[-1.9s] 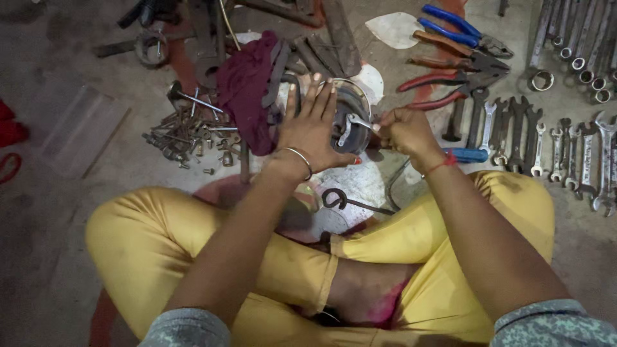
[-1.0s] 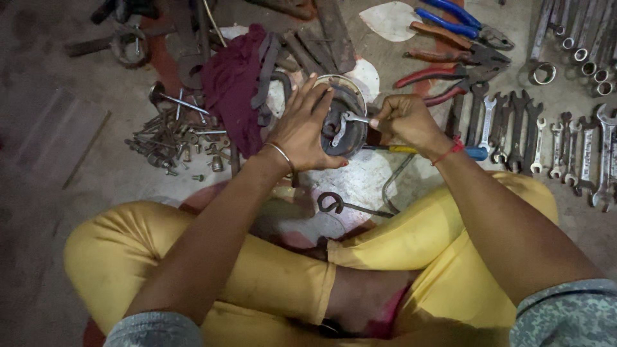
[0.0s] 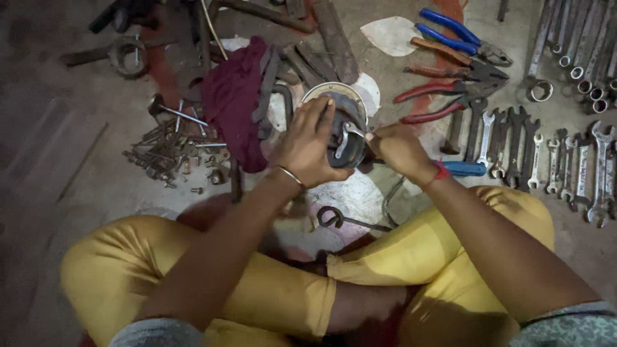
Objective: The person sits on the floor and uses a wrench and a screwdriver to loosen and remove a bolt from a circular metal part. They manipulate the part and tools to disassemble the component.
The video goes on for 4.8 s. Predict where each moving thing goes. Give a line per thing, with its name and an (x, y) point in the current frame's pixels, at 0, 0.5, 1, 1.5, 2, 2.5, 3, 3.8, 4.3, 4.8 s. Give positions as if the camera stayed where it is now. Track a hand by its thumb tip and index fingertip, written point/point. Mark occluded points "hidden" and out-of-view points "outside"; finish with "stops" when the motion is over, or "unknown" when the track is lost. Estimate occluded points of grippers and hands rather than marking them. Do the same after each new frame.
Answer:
left hand: (348, 174)/(329, 102) (357, 168)/(328, 103) (360, 170)/(331, 98) (359, 169)/(334, 101) (360, 165)/(334, 106) (360, 169)/(335, 108) (361, 167)/(337, 109) (348, 173)/(330, 107) (345, 177)/(333, 108) (340, 179)/(337, 116)
right hand: (367, 139)/(381, 149) (360, 134)/(367, 154) (360, 133)/(379, 155) (358, 133)/(369, 151) (360, 129)/(376, 151) (359, 127)/(377, 143) (355, 130)/(371, 150) (359, 131)/(374, 146) (360, 132)/(380, 149) (360, 138)/(380, 140)

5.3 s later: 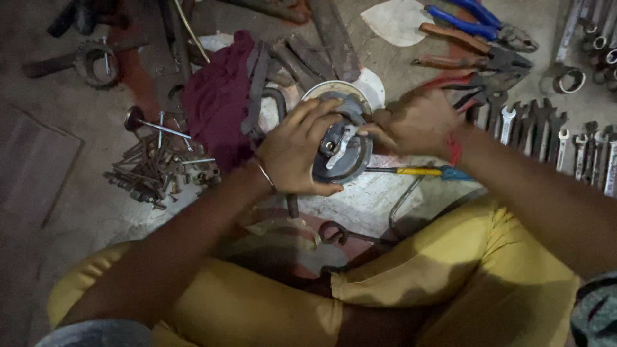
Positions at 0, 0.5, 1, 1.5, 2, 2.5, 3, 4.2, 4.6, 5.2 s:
left hand: (337, 189)/(333, 117) (355, 181)/(328, 115) (354, 181)/(331, 116) (352, 187)/(330, 115) (350, 186)/(332, 116) (345, 189)/(336, 120) (335, 193)/(342, 119) (369, 167)/(336, 115) (359, 179)/(335, 122) (368, 173)/(338, 119)
right hand: (366, 132)/(392, 122) (367, 141)/(386, 155) (362, 138)/(384, 151) (367, 140)/(378, 137) (366, 138)/(390, 141) (366, 140)/(388, 138) (377, 134)/(400, 106) (360, 135)/(381, 152) (367, 140)/(387, 145) (361, 144)/(382, 162)

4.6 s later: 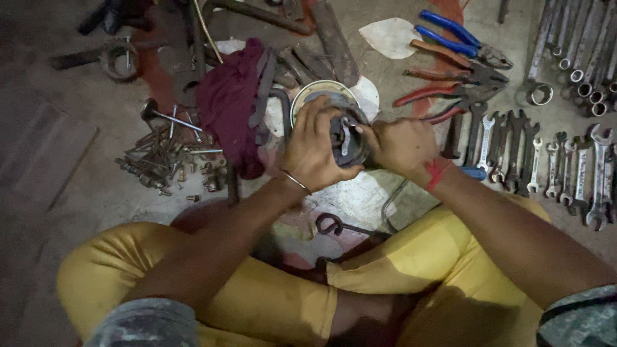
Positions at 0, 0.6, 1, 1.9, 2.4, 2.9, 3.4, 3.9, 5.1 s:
left hand: (354, 167)/(333, 111) (362, 161)/(336, 108) (361, 166)/(336, 109) (359, 159)/(335, 111) (359, 171)/(327, 99) (354, 173)/(329, 84) (354, 172)/(333, 89) (355, 171)/(336, 90) (342, 179)/(336, 106)
right hand: (362, 131)/(380, 137) (357, 134)/(375, 153) (359, 132)/(376, 152) (355, 132)/(375, 150) (356, 130)/(372, 146) (359, 126)/(374, 151) (360, 129)/(376, 153) (358, 127)/(375, 149) (364, 133)/(386, 137)

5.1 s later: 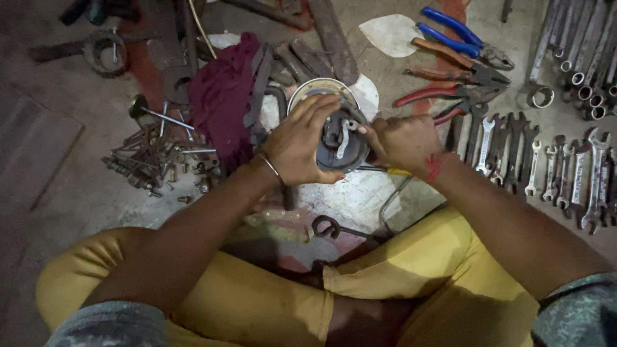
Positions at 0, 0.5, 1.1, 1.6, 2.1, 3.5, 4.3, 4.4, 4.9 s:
left hand: (338, 176)/(334, 102) (351, 169)/(332, 99) (350, 169)/(331, 98) (349, 171)/(333, 99) (341, 177)/(332, 100) stops
right hand: (362, 130)/(383, 134) (354, 125)/(368, 149) (353, 124)/(369, 148) (352, 124)/(370, 145) (358, 129)/(382, 136) (357, 138)/(371, 154) (367, 143)/(359, 132) (365, 145)/(357, 132) (367, 154)/(362, 134)

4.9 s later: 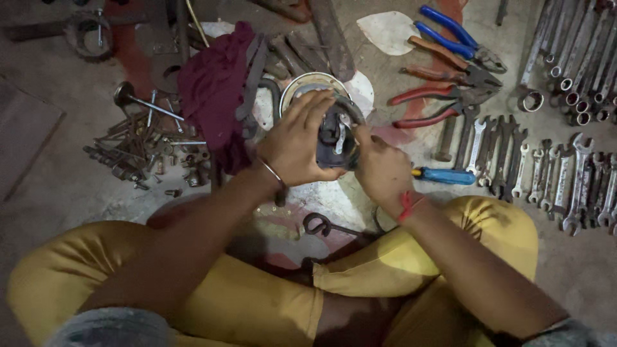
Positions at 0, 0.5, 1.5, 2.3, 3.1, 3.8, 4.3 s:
silver open-ended wrench: (352, 128) (353, 122) (365, 106) (349, 94) (325, 75) (346, 99) (386, 105)
left hand: (340, 174)/(329, 98) (338, 174)/(329, 97) (338, 170)/(333, 94) (341, 174)/(337, 97) (343, 171)/(334, 108) (342, 167)/(339, 103) (343, 168)/(334, 118)
right hand: (362, 154)/(359, 133) (374, 151)/(360, 127) (375, 111)/(380, 104) (354, 77)/(356, 72) (333, 87)/(320, 62) (333, 74)/(339, 75) (395, 131)/(380, 115)

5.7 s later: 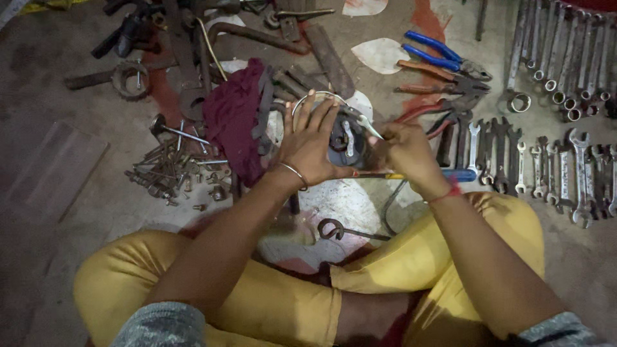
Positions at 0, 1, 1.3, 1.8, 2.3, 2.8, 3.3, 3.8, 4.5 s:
silver open-ended wrench: (372, 130) (357, 137) (358, 136) (358, 130) (363, 122) (368, 104) (346, 103) (360, 107) (379, 112)
left hand: (353, 178)/(331, 104) (356, 177)/(331, 100) (357, 175)/(329, 101) (351, 177)/(332, 102) (345, 179)/(336, 102) (345, 183)/(340, 107) (344, 182)/(341, 106) (346, 157)/(311, 105) (343, 135)/(337, 124)
right hand: (374, 142)/(372, 134) (365, 143)/(367, 136) (366, 142)/(365, 133) (366, 135)/(364, 132) (367, 112)/(381, 120) (394, 16)/(378, 41) (328, 10)/(324, 43) (324, 39)/(330, 61) (406, 57)/(405, 67)

